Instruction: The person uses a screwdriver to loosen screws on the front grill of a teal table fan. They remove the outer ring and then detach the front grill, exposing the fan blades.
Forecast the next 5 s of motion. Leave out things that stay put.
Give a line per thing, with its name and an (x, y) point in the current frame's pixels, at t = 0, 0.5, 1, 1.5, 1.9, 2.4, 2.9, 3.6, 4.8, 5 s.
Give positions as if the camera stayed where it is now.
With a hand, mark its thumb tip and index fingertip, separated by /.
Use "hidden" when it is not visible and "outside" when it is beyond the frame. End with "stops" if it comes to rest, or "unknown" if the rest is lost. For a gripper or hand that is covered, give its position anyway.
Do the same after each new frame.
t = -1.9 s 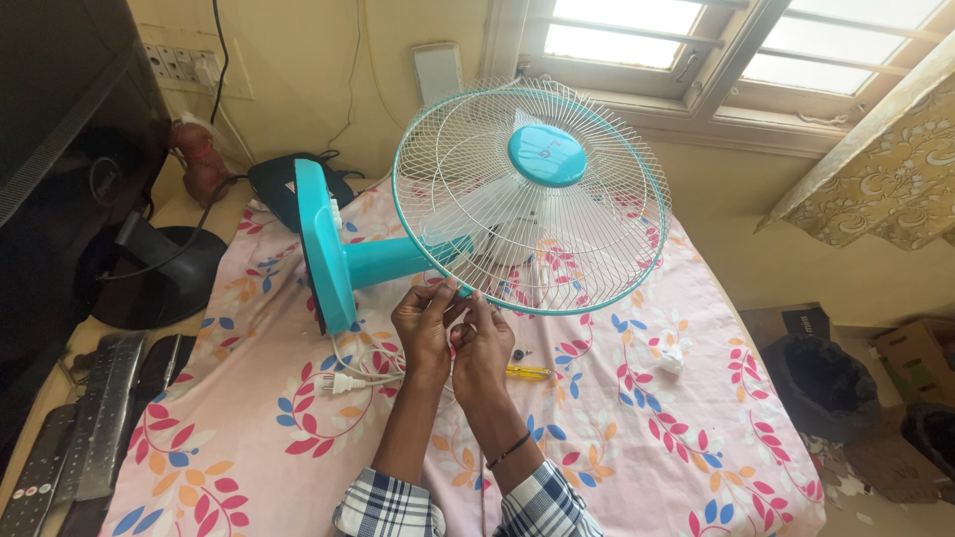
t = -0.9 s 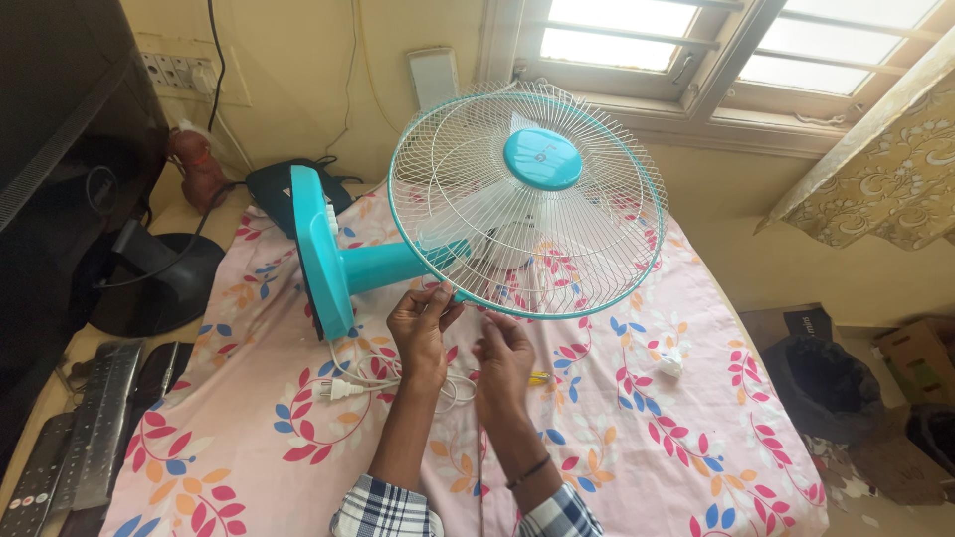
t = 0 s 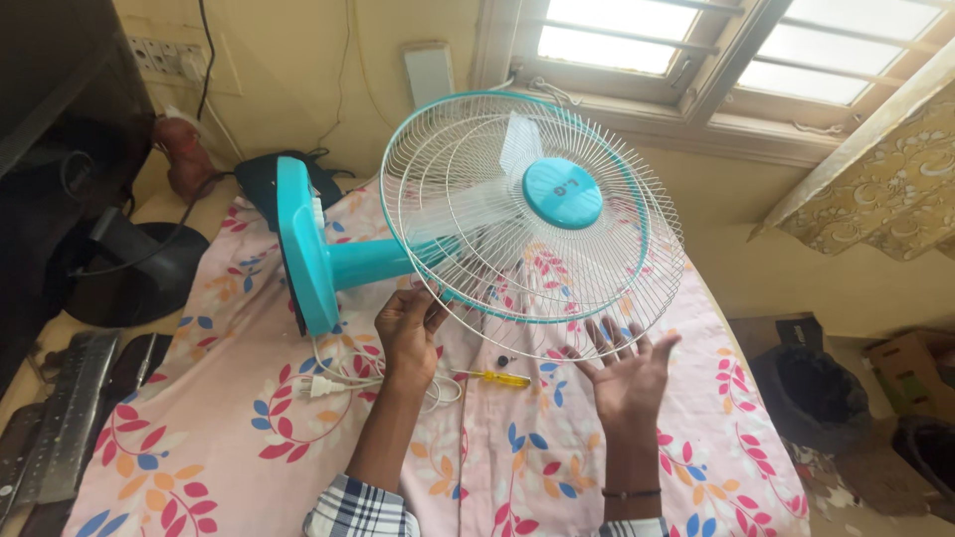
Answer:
teal plastic outer ring: (515, 206) (503, 213) (483, 255) (481, 271) (478, 284) (480, 284) (478, 297) (490, 317) (471, 319) (467, 315)
white wire front grill with teal hub: (549, 206) (544, 210) (562, 238) (552, 261) (551, 262) (553, 275) (555, 272) (513, 287) stops
yellow-handled screwdriver: (497, 377) (497, 377) (497, 377) (497, 377) (497, 377) (497, 377) (497, 377) (497, 377) (544, 405) (574, 415)
left hand: (428, 292)/(423, 297) (426, 301)/(418, 308) (430, 335)/(424, 340) (426, 365)/(418, 372) (428, 378)/(420, 380) (433, 379)/(423, 381) (434, 400)/(427, 405) (455, 418)/(443, 402) (431, 415)/(449, 415) (430, 415)/(443, 408)
right hand: (673, 336)/(632, 320) (624, 326)/(615, 317) (633, 353)/(628, 342) (618, 379)/(616, 359) (620, 374)/(629, 356) (605, 386)/(608, 363) (600, 373)/(597, 369) (546, 397)/(569, 383) (568, 425)/(571, 409) (600, 433)/(602, 415)

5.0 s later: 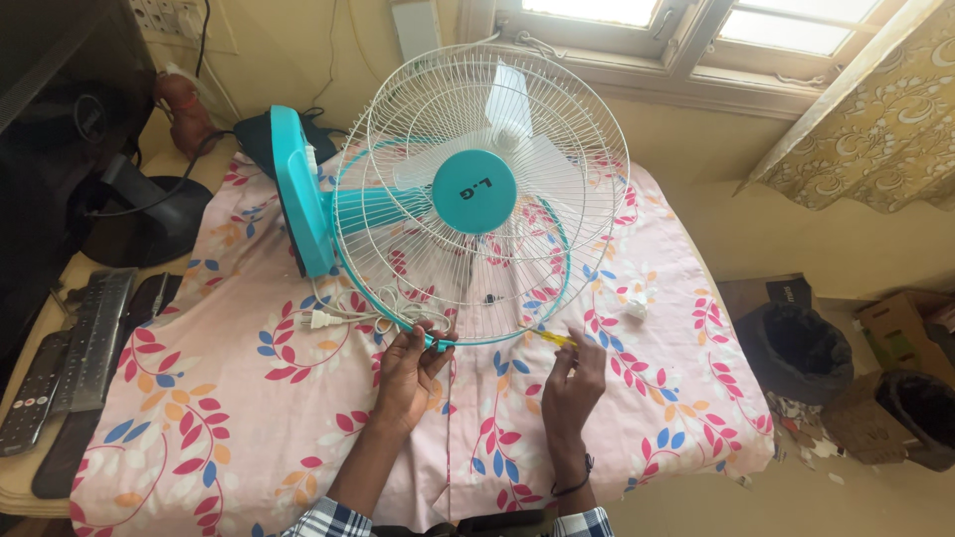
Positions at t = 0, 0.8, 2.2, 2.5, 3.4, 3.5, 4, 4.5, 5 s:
yellow-handled screwdriver: (549, 337) (496, 346) hidden hidden (532, 351) stops
left hand: (416, 331)/(428, 327) (416, 330)/(427, 318) (429, 310)/(438, 302) (438, 302)/(454, 296) (448, 309)/(446, 297) (447, 308)/(448, 297) (448, 305)/(445, 296) (450, 310)/(451, 298) (448, 309)/(451, 301)
right hand: (568, 345)/(571, 330) (517, 356)/(506, 347) (467, 321)/(465, 302) (474, 311)/(469, 300) (471, 313)/(475, 305) stops

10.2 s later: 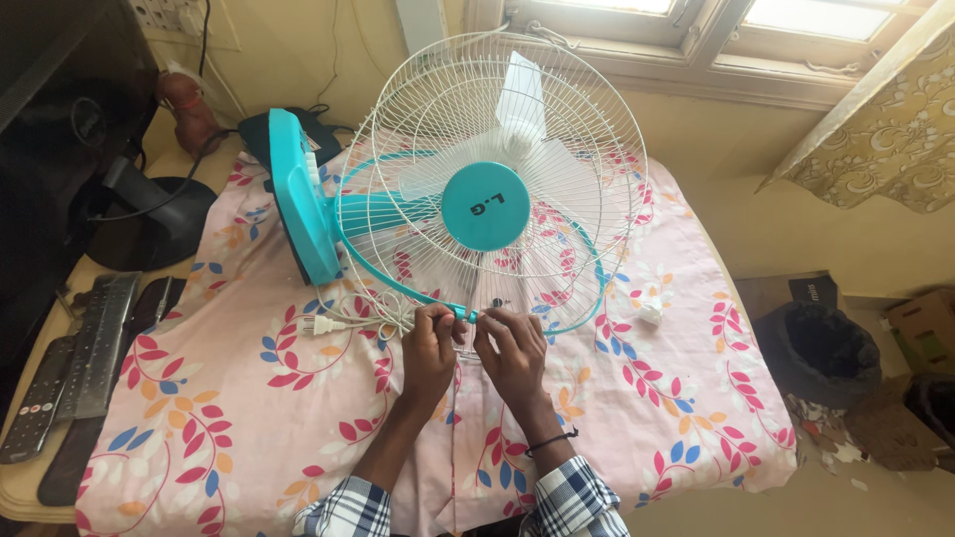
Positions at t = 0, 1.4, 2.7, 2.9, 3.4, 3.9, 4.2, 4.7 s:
left hand: (451, 314)/(449, 316) (454, 331)/(458, 314) (455, 329)/(456, 312) (459, 331)/(460, 313) (454, 330)/(457, 312) (414, 345)/(420, 323) (407, 352)/(414, 329) (413, 365)/(409, 337)
right hand: (479, 326)/(482, 316) (483, 325)/(485, 318) (476, 328)/(481, 321) (473, 329)/(477, 320) (481, 337)/(474, 321) (462, 347)/(464, 344) (456, 352)/(456, 351) (468, 350)/(461, 336)

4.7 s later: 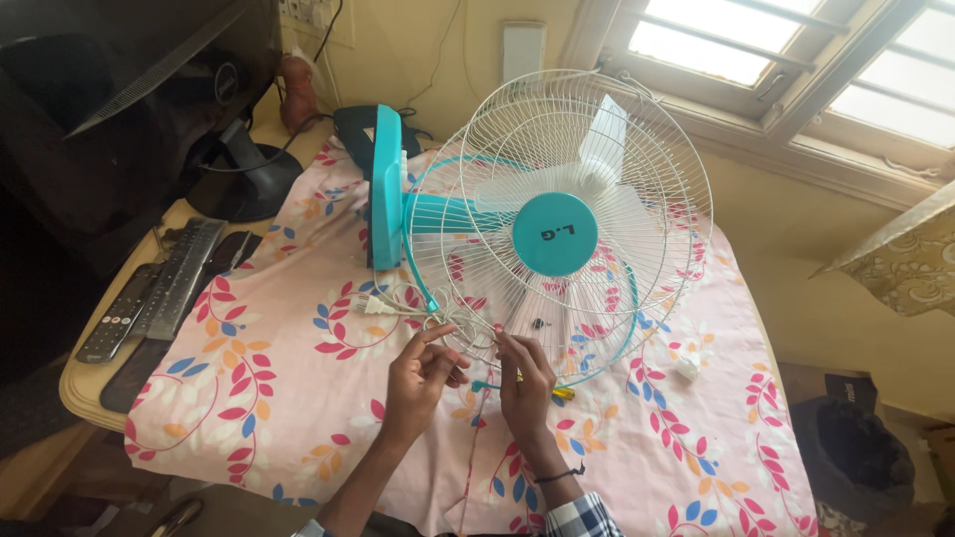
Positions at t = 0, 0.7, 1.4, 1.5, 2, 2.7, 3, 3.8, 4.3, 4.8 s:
teal plastic outer ring: (519, 272) (519, 272) (519, 272) (519, 272) (519, 272) (519, 272) (519, 272) (531, 274) (542, 249) (564, 242)
small metal screw: (455, 330) (487, 334) (483, 341) (478, 343) (433, 335) (382, 335) stops
left hand: (453, 354)/(453, 329) (486, 335)/(484, 320) (477, 338)/(483, 338) (469, 339)/(476, 338) (424, 338)/(428, 329) (370, 327)/(373, 320) (365, 323)/(369, 316) (428, 264)/(420, 258) (424, 261)/(418, 259) (422, 230)/(418, 237)
right hand: (505, 353)/(501, 338) (491, 349)/(489, 339) (486, 346)/(495, 336) (480, 346)/(494, 337) (471, 348)/(475, 339) (470, 352)/(467, 343) (473, 350)/(471, 342) (524, 369)/(523, 361) (590, 376)/(607, 380) (669, 360)/(683, 349)

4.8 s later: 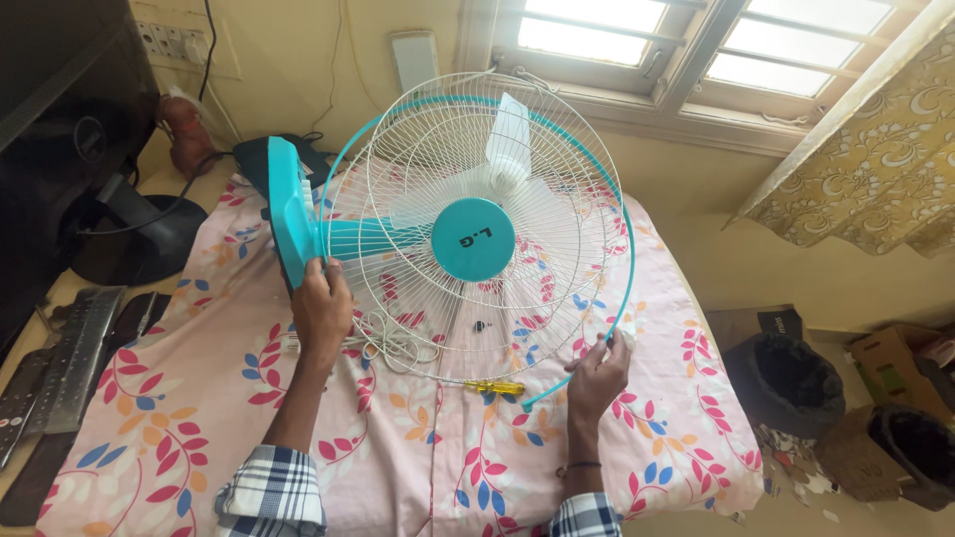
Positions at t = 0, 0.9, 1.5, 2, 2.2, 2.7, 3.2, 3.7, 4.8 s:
teal plastic outer ring: (476, 246) (472, 215) (451, 204) (490, 180) (530, 187) (519, 237) (530, 242) (515, 280) (583, 294)
left hand: (333, 259)/(332, 266) (335, 282)/(336, 302) (373, 342)/(373, 352) (402, 365)/(397, 352) (407, 371)/(354, 331) (417, 366)/(408, 347) (396, 340)/(395, 327) (395, 338)/(392, 321) (472, 388)/(473, 345)
right hand: (601, 339)/(613, 326) (599, 318)/(612, 297) (490, 348)/(523, 320) (471, 365)/(499, 347) (473, 373)/(496, 361) (475, 382)/(491, 375) (463, 401)/(455, 393) (572, 421)/(592, 405) (509, 390)/(512, 370)

